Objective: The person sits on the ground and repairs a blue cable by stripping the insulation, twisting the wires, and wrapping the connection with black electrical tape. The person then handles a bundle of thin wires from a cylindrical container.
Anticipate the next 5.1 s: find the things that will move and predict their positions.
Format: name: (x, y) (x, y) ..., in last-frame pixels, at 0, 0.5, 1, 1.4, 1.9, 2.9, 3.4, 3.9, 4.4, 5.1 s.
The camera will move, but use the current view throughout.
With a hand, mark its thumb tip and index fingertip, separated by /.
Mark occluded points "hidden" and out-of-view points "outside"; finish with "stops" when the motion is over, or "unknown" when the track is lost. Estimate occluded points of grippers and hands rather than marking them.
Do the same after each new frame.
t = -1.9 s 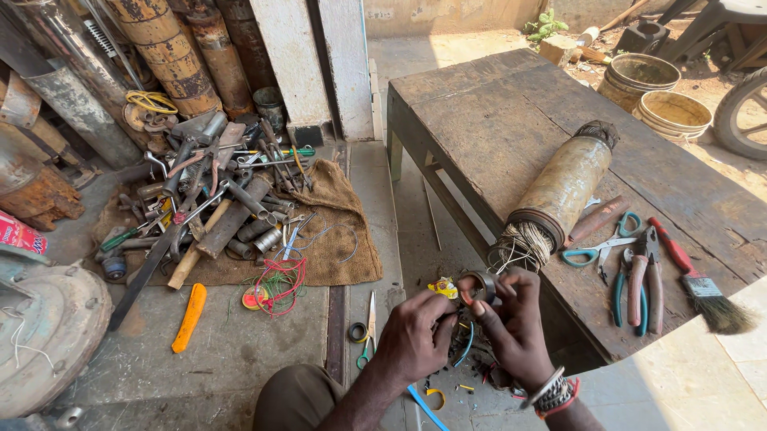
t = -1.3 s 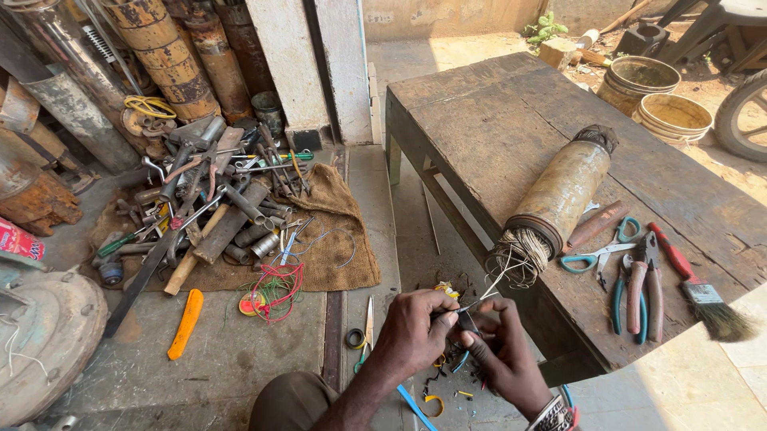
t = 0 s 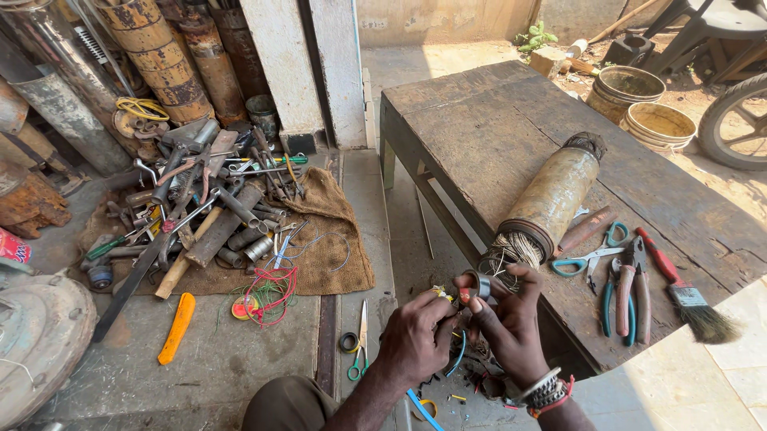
black tape roll with red core: (472, 287) (468, 315) (465, 278) (465, 316) (487, 294) (467, 287) (477, 296) (487, 304) (497, 312) (540, 324)
white lead wires with black taped joint: (457, 309) (444, 304) (449, 307) (446, 303) (461, 310) (461, 295) (469, 306) (470, 302) (483, 305) (451, 317)
left hand: (452, 321)/(446, 320) (452, 304)/(449, 303) (457, 317)/(448, 315) (459, 302)/(453, 304) (460, 315)/(455, 316) (465, 311)/(459, 301) (464, 300)/(462, 302) (465, 297)/(462, 295) (478, 298)/(476, 299) (473, 301)/(474, 304)
right hand: (476, 301)/(504, 269) (475, 312)/(487, 285) (465, 291)/(497, 259) (487, 288)/(513, 269) (489, 314)/(516, 284) (462, 280)/(475, 271) (490, 313)/(470, 299) (473, 310)/(465, 309) (488, 320)/(486, 304) (517, 323)/(523, 305)

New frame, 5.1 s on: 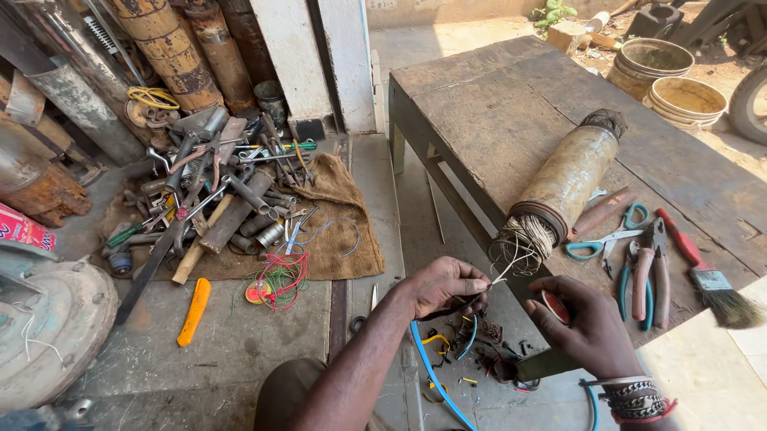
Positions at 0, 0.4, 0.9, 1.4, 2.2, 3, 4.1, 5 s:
black tape roll with red core: (554, 308) (530, 312) (415, 378) hidden hidden (292, 317) stops
small green-handled scissors: (374, 302) (374, 302) (374, 302) (374, 302) (337, 293) (306, 308) stops
long blue cable: (443, 395) (443, 395) (443, 395) (443, 395) (443, 395) (443, 395) (454, 356) (470, 399)
pile of insulation and tape scraps: (482, 347) (482, 347) (482, 347) (482, 347) (482, 347) (482, 347) (473, 325) (448, 284)
left hand: (484, 285)/(486, 288) (491, 293)/(494, 306) (409, 351)/(436, 350) (390, 330)/(365, 306) (352, 309)/(343, 297) (414, 372)/(406, 347) (431, 347)/(421, 332) (450, 374)/(441, 353)
right hand: (529, 308)/(536, 290) (510, 315)/(511, 303) (457, 364)/(468, 311) (472, 372)/(472, 344) (472, 417)/(461, 375) (465, 405)/(454, 389) (469, 360)/(470, 349) (510, 387)/(546, 383)

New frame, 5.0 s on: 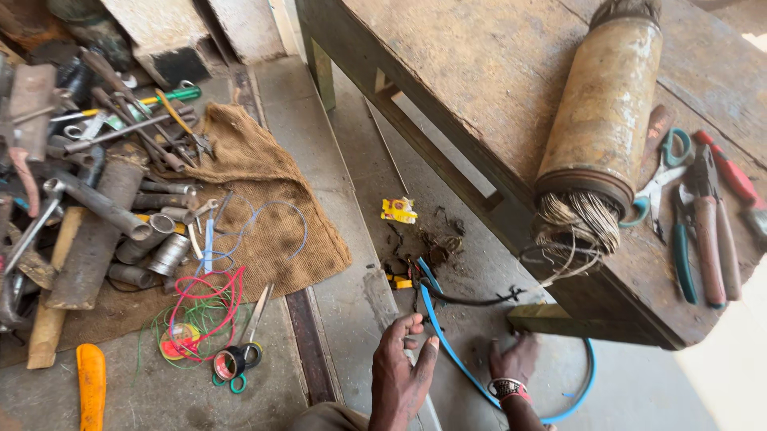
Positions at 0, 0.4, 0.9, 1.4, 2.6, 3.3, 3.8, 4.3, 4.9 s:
long blue cable: (479, 385) (479, 385) (479, 385) (479, 385) (441, 384) (445, 357) stops
left hand: (435, 339)/(418, 316) (439, 344)/(422, 319) (439, 349)/(418, 321) (424, 352)/(395, 319) (422, 363)/(408, 324) (430, 300)/(419, 285) (489, 396)/(483, 379) (503, 374)/(496, 360) (497, 353)/(490, 343)
right hand: (489, 321)/(523, 308) (443, 306)/(465, 292) (500, 255)/(537, 261) (425, 277)/(477, 245) (428, 332)/(425, 325) (494, 367)/(475, 339) (524, 361)/(506, 308) (520, 369)/(497, 302) (531, 386)/(507, 334)

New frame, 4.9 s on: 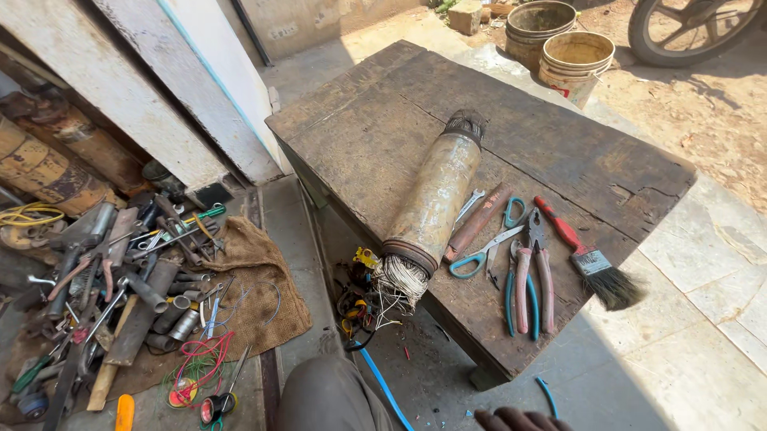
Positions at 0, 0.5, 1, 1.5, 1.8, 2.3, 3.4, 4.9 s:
white lead wires with black taped joint: (363, 344) (363, 344) (363, 344) (363, 344) (363, 344) (410, 373) (446, 406) (427, 378)
left hand: (478, 422)/(474, 412) (465, 430)/(464, 420) (476, 410)/(475, 403) (477, 396)/(479, 387) (417, 334)/(402, 304) (427, 378)/(443, 362) (447, 302)/(433, 280) (427, 299)/(416, 263)
right hand: outside/(465, 395) (496, 294)/(517, 251) (527, 222)/(532, 201) (505, 233)/(498, 202) (482, 307)/(488, 296) (438, 387)/(428, 352) (457, 322)/(492, 326) (468, 327)/(493, 306)

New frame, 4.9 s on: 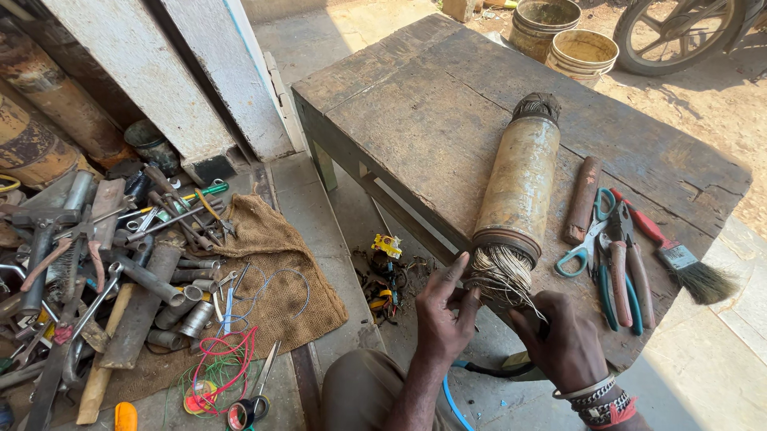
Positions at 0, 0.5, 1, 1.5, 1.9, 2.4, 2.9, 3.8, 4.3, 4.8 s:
white lead wires with black taped joint: (501, 372) (501, 360) (500, 353) (491, 355) (491, 366) (446, 367) (444, 364) (450, 364) (445, 339) (447, 351)
thin wire with dark sleeve: hidden hidden hidden (470, 322) (468, 314) (479, 316) (491, 317) (566, 352) (628, 316) (585, 377)
left hand: (475, 287)/(464, 251) (481, 287)/(472, 257) (483, 287)/(473, 260) (473, 293)/(471, 290) (463, 303)/(462, 299) (470, 321)/(476, 313) (457, 338)/(478, 324) (467, 384)/(483, 330) (473, 339)/(471, 308) (506, 341)/(492, 297)
right hand: (512, 317)/(540, 295) (526, 326)/(515, 299) (525, 321)/(515, 298) (512, 326)/(512, 302) (529, 327)/(556, 307) (464, 397)/(472, 349) (502, 358)/(509, 357) (591, 316)/(575, 302) (621, 345)/(609, 347) (576, 395)/(567, 347)

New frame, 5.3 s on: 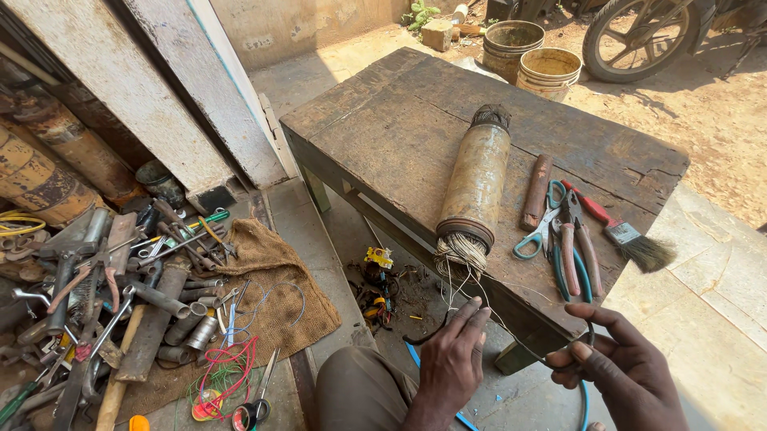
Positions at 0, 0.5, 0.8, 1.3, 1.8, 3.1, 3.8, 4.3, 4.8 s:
white lead wires with black taped joint: (429, 336) (422, 343) (445, 301) (439, 348) (449, 338) (445, 344) (452, 345) stops
thin wire with dark sleeve: (590, 335) (600, 317) (598, 311) (563, 322) (502, 290) (476, 284) (478, 275) (492, 284) (506, 290)
left hand: (484, 331)/(483, 306) (460, 327)/(460, 301) (459, 294)/(450, 270) (441, 310)/(467, 299) (469, 300)/(475, 280) (451, 279)/(445, 274) (452, 273)/(438, 264) (463, 281)/(452, 278) (458, 294)/(458, 283)
right hand: (583, 349)/(575, 312) (602, 333)/(599, 309) (600, 331)/(608, 305) (557, 340)/(566, 306) (491, 304)/(511, 288) (477, 296)/(480, 285) (476, 279)/(492, 285) (496, 292)/(504, 288) (515, 294)/(521, 290)

